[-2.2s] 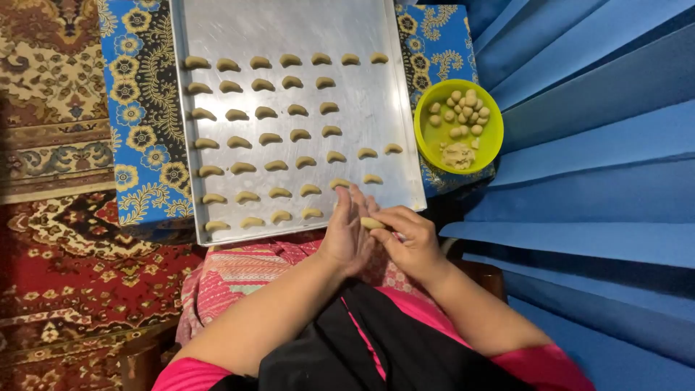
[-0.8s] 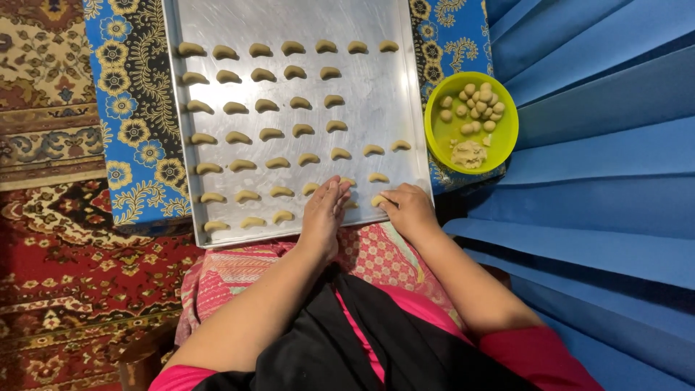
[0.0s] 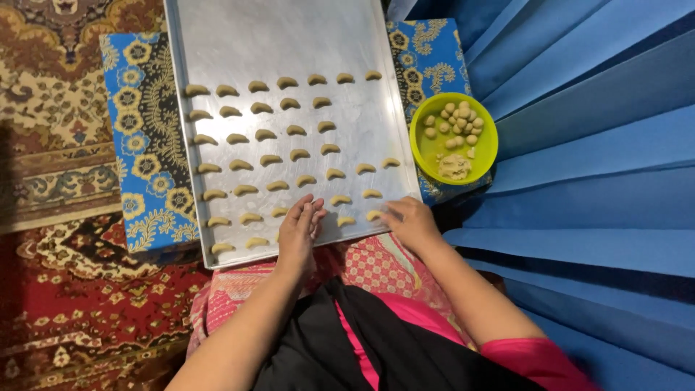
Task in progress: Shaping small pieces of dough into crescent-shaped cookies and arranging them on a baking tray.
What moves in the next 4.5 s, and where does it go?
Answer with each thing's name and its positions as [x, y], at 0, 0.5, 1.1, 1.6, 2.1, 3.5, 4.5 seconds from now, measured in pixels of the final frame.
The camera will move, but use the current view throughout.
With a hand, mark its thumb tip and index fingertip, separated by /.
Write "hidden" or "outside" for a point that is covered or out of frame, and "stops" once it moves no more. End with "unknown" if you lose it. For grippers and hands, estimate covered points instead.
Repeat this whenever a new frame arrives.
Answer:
small dough piece: [444, 127] hidden hidden [388, 145] hidden hidden hidden
small dough piece: [430, 121] hidden hidden [375, 142] [361, 141] [361, 155] [361, 155]
small dough piece: [430, 133] [427, 132] [429, 120] [395, 134] [350, 154] stops
left hand: [308, 204]/[310, 197] [305, 202]/[307, 196] [308, 201]/[310, 195] [312, 204]/[315, 199] [304, 197]/[310, 193] [307, 193]/[352, 187] [335, 200]/[365, 192]
right hand: [383, 218]/[385, 206] [421, 138]/[435, 114] [427, 131]/[433, 122] [373, 153]/[374, 141] [365, 143]/[363, 135] [324, 288]/[334, 200] [325, 293]/[340, 206]

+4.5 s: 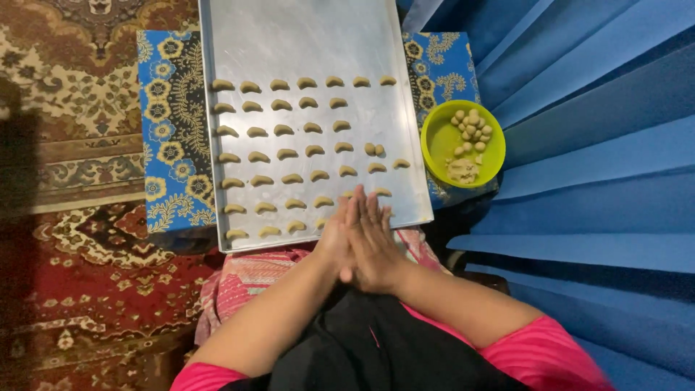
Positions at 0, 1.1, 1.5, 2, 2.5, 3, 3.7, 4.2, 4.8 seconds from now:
small dough piece: hidden hidden hidden hidden hidden [362, 229] [374, 233] [428, 188] [408, 188]
left hand: [350, 194]/[378, 189] [334, 189]/[380, 190] [328, 198]/[373, 199] [329, 186]/[378, 204] [328, 186]/[383, 180] [321, 198]/[373, 198] [345, 198]/[352, 182] [326, 193]/[323, 188] [333, 196]/[333, 190]
right hand: [337, 282]/[355, 199] [333, 278]/[360, 192] [344, 264]/[371, 187] [347, 216]/[385, 161] [332, 268]/[363, 185] [384, 214]/[381, 169] [365, 242]/[367, 233] [423, 197]/[428, 188] [409, 194]/[410, 194]

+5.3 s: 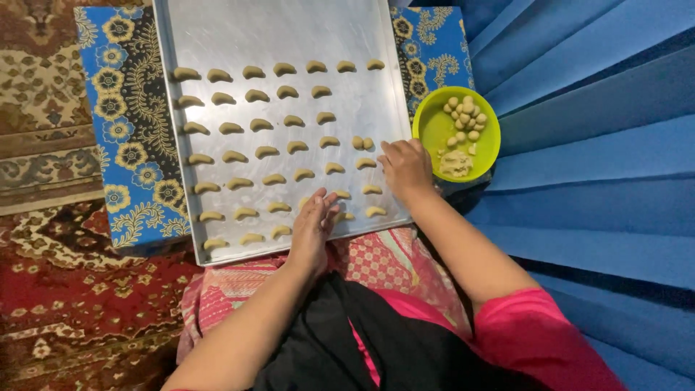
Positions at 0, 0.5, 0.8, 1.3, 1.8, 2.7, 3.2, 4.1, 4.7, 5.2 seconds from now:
small dough piece: [368, 143] [344, 188] [327, 218] hidden hidden hidden hidden hidden hidden hidden
left hand: [318, 196]/[321, 189] [307, 196]/[313, 189] [302, 181]/[327, 176] [276, 191]/[331, 174] [322, 281]/[339, 178] [319, 203]/[356, 208] [328, 200]/[373, 208] [306, 208]/[355, 195] [299, 205]/[349, 218] [309, 207]/[362, 205]
right hand: [378, 157]/[381, 146] [372, 142]/[369, 139] [328, 222]/[328, 207] [309, 258]/[316, 195] [321, 257]/[341, 183] [331, 243]/[347, 177] [330, 215]/[353, 164] [305, 305]/[323, 205] [330, 229]/[359, 169] [317, 235]/[353, 167]

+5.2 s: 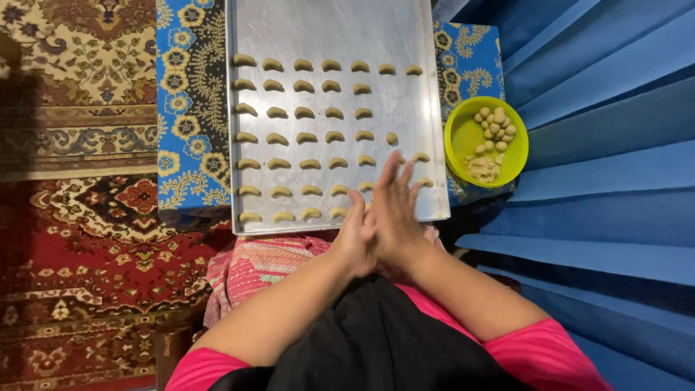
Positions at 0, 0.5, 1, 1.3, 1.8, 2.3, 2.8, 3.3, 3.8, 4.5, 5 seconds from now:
small dough piece: hidden hidden hidden [373, 225] [382, 222] [412, 205] [434, 191] [424, 199] stops
left hand: [346, 189]/[392, 196] [341, 183]/[379, 169] [338, 185]/[385, 192] [329, 188]/[374, 204] [337, 188]/[360, 187] [379, 199]/[366, 184] [352, 185]/[349, 179] [357, 190]/[355, 185] [326, 184]/[329, 176] [228, 194]/[238, 182] [238, 185]/[256, 180]
right hand: [350, 216]/[391, 156] [345, 256]/[373, 179] [365, 197]/[397, 152] [375, 216]/[406, 150] [376, 231]/[375, 215] [378, 237]/[379, 239] [427, 198]/[430, 189] [417, 202]/[421, 194] [428, 200]/[430, 193] [418, 206]/[421, 195] [412, 201]/[417, 197]

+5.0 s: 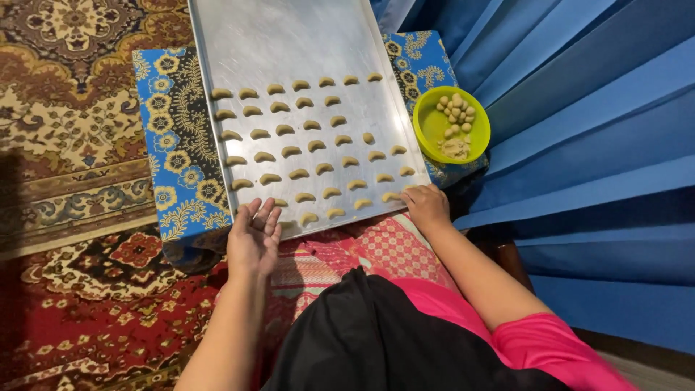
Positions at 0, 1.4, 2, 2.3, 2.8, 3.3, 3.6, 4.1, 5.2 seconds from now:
small dough piece: [368, 138] hidden [361, 205] hidden hidden hidden hidden hidden hidden
left hand: [239, 206]/[255, 200] [253, 206]/[270, 199] [329, 162]/[362, 168] [335, 171]/[376, 175] [356, 193]/[371, 183] [366, 182]/[387, 173] [355, 181]/[387, 184] [348, 179]/[377, 178] [329, 155]/[375, 139]
right hand: [399, 197]/[403, 193] [351, 139]/[356, 126] [348, 186]/[352, 140] [346, 214]/[350, 149] [349, 262]/[337, 182] [363, 194]/[370, 144] [353, 191]/[373, 142] [345, 236]/[353, 164] [352, 211]/[365, 148]

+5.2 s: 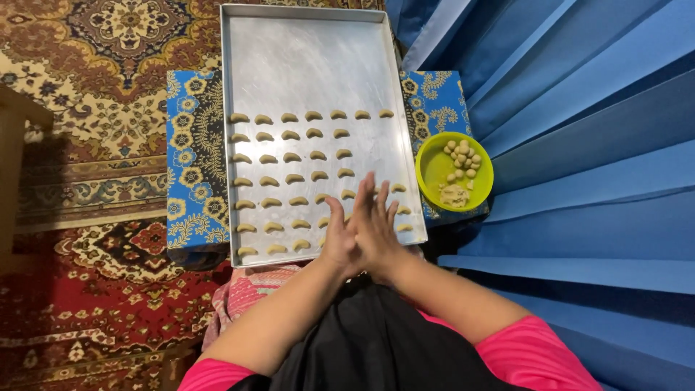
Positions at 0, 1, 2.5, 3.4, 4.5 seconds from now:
small dough piece: hidden [364, 231] [375, 177] [373, 174] hidden
small dough piece: [451, 177] [451, 177] [451, 177] [421, 182] hidden
left hand: [322, 188]/[374, 174] [325, 199]/[350, 188] [328, 203]/[322, 204] [341, 196]/[350, 196] [342, 202]/[371, 173]
right hand: [341, 243]/[364, 180] [364, 238]/[363, 225] [371, 190]/[378, 170] [420, 186]/[413, 178] [340, 212]/[364, 165]

